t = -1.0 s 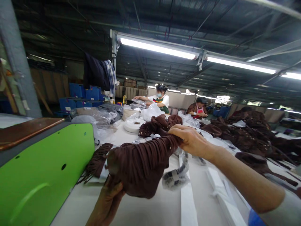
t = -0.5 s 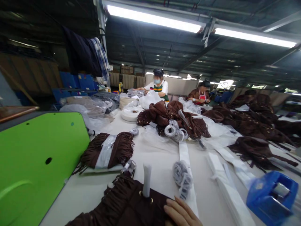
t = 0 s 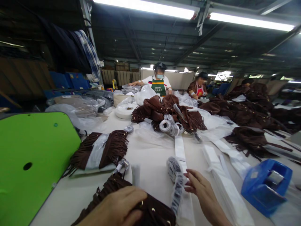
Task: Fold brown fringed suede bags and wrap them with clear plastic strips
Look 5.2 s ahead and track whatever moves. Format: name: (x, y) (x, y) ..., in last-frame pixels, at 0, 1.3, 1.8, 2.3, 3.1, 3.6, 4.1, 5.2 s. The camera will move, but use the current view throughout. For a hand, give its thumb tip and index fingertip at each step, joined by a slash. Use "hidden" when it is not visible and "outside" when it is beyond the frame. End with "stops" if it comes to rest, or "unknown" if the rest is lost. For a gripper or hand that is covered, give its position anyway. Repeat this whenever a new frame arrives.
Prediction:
brown fringed suede bag: (129, 206) (126, 215) (130, 210) (134, 207) (130, 214) (113, 224) (122, 222) (127, 204)
left hand: (142, 220)/(147, 200) outside unknown

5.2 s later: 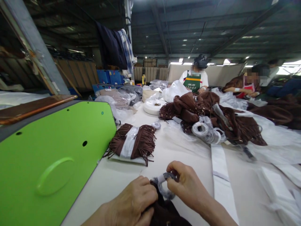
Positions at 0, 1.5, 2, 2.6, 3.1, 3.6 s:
brown fringed suede bag: (162, 212) hidden hidden (163, 223) outside outside

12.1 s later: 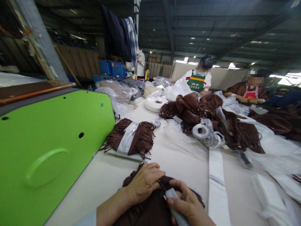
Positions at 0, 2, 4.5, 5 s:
brown fringed suede bag: (158, 204) (149, 212) hidden (166, 204)
left hand: (162, 186)/(166, 176) (165, 221)/outside unknown

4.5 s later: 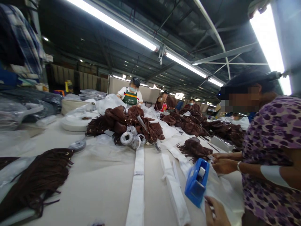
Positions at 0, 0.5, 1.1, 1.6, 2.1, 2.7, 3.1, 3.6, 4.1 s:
right hand: (204, 203)/(202, 197) (139, 212)/(136, 209) (140, 209)/(137, 208) (141, 201)/(139, 210) (140, 200)/(138, 210) (140, 191)/(138, 196) (142, 188)/(140, 193) (136, 201)/(134, 203) (138, 164)/(144, 167)

